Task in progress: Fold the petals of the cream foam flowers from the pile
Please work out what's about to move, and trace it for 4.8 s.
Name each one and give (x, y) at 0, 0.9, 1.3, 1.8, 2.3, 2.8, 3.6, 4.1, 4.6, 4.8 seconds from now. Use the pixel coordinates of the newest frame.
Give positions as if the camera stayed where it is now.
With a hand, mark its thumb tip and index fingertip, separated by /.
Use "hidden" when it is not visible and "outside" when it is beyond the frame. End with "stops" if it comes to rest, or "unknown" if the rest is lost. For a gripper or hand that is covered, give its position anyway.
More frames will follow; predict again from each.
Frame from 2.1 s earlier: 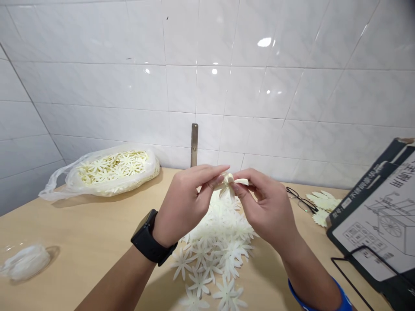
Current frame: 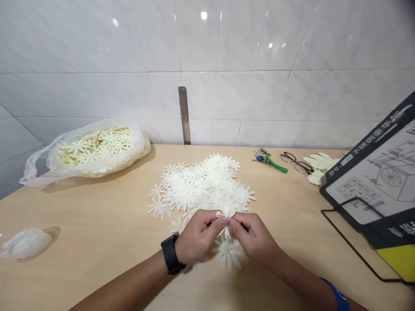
cream foam flower stack: (226, 223) (225, 221) (223, 219) (223, 218) (224, 212) (226, 217) (225, 213) (226, 210) (223, 213) (225, 214)
left hand: (228, 217)/(215, 234) (227, 214)/(214, 232) (222, 211)/(209, 228) (220, 222)/(219, 226) (226, 229)/(221, 218) (221, 217)/(228, 213) (224, 219)/(225, 205) (220, 207)/(223, 203) (224, 214)/(220, 205) (224, 216)/(225, 218)
right hand: (227, 219)/(237, 239) (228, 222)/(243, 238) (227, 215)/(234, 229) (226, 218)/(225, 228) (231, 213)/(227, 219) (227, 218)/(229, 216) (229, 216)/(231, 217) (238, 219)/(229, 218) (228, 218)/(227, 215) (228, 218)/(228, 214)

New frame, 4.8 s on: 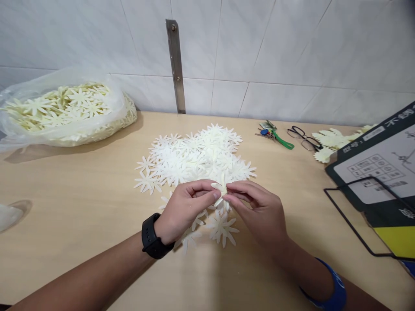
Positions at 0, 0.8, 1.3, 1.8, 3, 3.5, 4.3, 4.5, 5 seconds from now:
cream foam flower stack: (222, 191) (225, 193) (223, 193) (220, 196) (206, 176) (186, 164) (198, 171) (202, 180) (208, 172)
left hand: (221, 193)/(223, 196) (221, 191)/(224, 193) (222, 194)/(221, 194) (219, 194)/(217, 190) (203, 174)/(203, 176) (184, 163)/(183, 160) (196, 173)/(199, 169) (200, 182)/(209, 174) (200, 177)/(209, 168)
right hand: (225, 196)/(226, 192) (229, 194)/(228, 191) (227, 194)/(225, 191) (223, 198)/(218, 194) (243, 173)/(235, 183) (217, 201)/(213, 200) (201, 181)/(200, 180) (201, 182)/(203, 184) (205, 173)/(206, 174)

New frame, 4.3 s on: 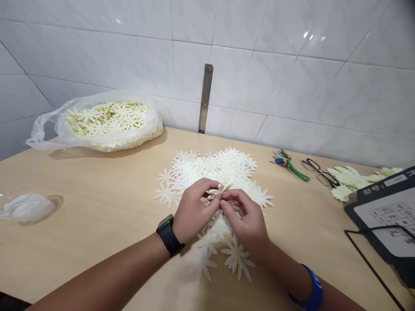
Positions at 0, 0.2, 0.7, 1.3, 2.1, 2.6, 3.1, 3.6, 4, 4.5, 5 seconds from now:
cream foam flower stack: (220, 192) (223, 202) (229, 195) (228, 197) (227, 197) (226, 199) (240, 207) (247, 217) (251, 218) (252, 222) (253, 222)
left hand: (219, 194)/(222, 190) (222, 203)/(231, 197) (221, 198)/(231, 191) (221, 196)/(230, 191) (222, 198)/(227, 195) (220, 197)/(227, 198) (229, 211)/(241, 207) (238, 223)/(249, 214) (242, 225)/(251, 218) (244, 229)/(252, 220) (247, 234)/(256, 222)
right hand: (223, 202)/(222, 202) (222, 204)/(224, 205) (227, 195)/(226, 196) (225, 199)/(224, 201) (226, 199)/(223, 204) (225, 199)/(223, 207) (237, 220)/(235, 213) (243, 225)/(240, 225) (247, 231)/(243, 232) (251, 232)/(249, 231) (251, 232)/(251, 235)

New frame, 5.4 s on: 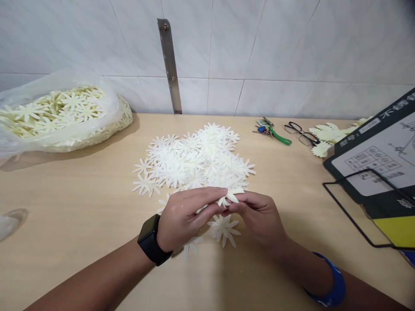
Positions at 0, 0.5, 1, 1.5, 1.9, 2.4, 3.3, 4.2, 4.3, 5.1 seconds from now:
cream foam flower stack: (230, 196) (228, 194) (188, 162) (195, 171) (202, 177) (203, 179) (222, 200) (226, 198) (224, 195) (227, 192)
thin cream foam flower: hidden hidden (223, 189) (230, 185) (227, 193) (222, 199) hidden hidden hidden hidden
left hand: (220, 204)/(230, 196) (218, 199)/(229, 194) (181, 157)/(182, 162) (192, 164)/(191, 170) (197, 168)/(196, 174) (199, 168)/(198, 175) (213, 191)/(215, 190) (220, 200)/(224, 200) (221, 197)/(221, 199) (218, 200)/(228, 197)
right hand: (227, 203)/(226, 208) (226, 202)/(222, 204) (231, 187)/(231, 195) (236, 185)/(244, 197) (229, 188)/(245, 197) (232, 184)/(234, 163) (221, 200)/(223, 209) (228, 199)/(226, 199) (226, 198)/(227, 202) (238, 187)/(224, 199)

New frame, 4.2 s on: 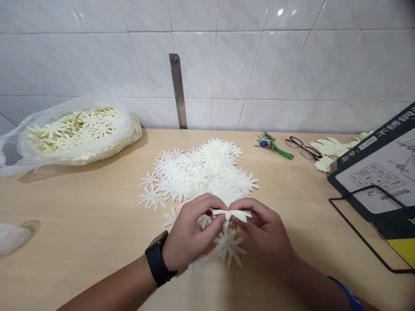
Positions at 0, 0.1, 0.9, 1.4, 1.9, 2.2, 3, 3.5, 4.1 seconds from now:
cream foam flower stack: (230, 214) (229, 211) (232, 208) (229, 206) (225, 219) (228, 219) (231, 215) (230, 215) (225, 222)
left hand: (225, 216)/(229, 216) (225, 213)/(226, 215) (223, 216)/(233, 213) (221, 213)/(231, 206) (222, 215)/(227, 208) (225, 218)/(231, 216) (227, 223)/(236, 218) (227, 223)/(236, 217) (230, 221)/(236, 211)
right hand: (232, 215)/(231, 215) (231, 214)/(231, 218) (243, 203)/(229, 215) (234, 207)/(226, 216) (231, 214)/(224, 219) (232, 216)/(229, 216) (234, 206)/(231, 219) (233, 206)/(231, 220) (231, 211)/(230, 222)

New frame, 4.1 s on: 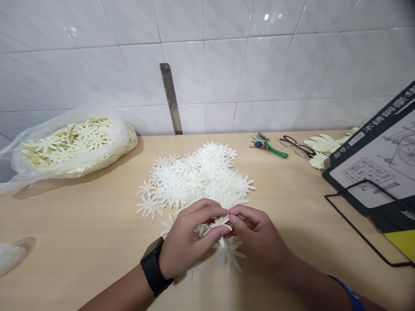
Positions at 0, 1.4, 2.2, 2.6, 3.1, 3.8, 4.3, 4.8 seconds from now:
cream foam flower stack: (221, 226) (225, 204) (229, 217) (229, 228) (230, 225) (228, 226) (221, 222) (222, 211)
left hand: (226, 226)/(232, 214) (186, 182)/(183, 191) (221, 222)/(228, 215) (226, 231)/(232, 226) (226, 229)/(232, 225) (226, 229)/(231, 226) (218, 210)/(221, 214) (190, 183)/(191, 187)
right hand: (227, 215)/(226, 226) (237, 200)/(233, 206) (234, 212)/(229, 222) (233, 223)/(231, 242) (233, 222)/(230, 240) (230, 224)/(226, 237) (232, 218)/(229, 227) (236, 208)/(232, 219)

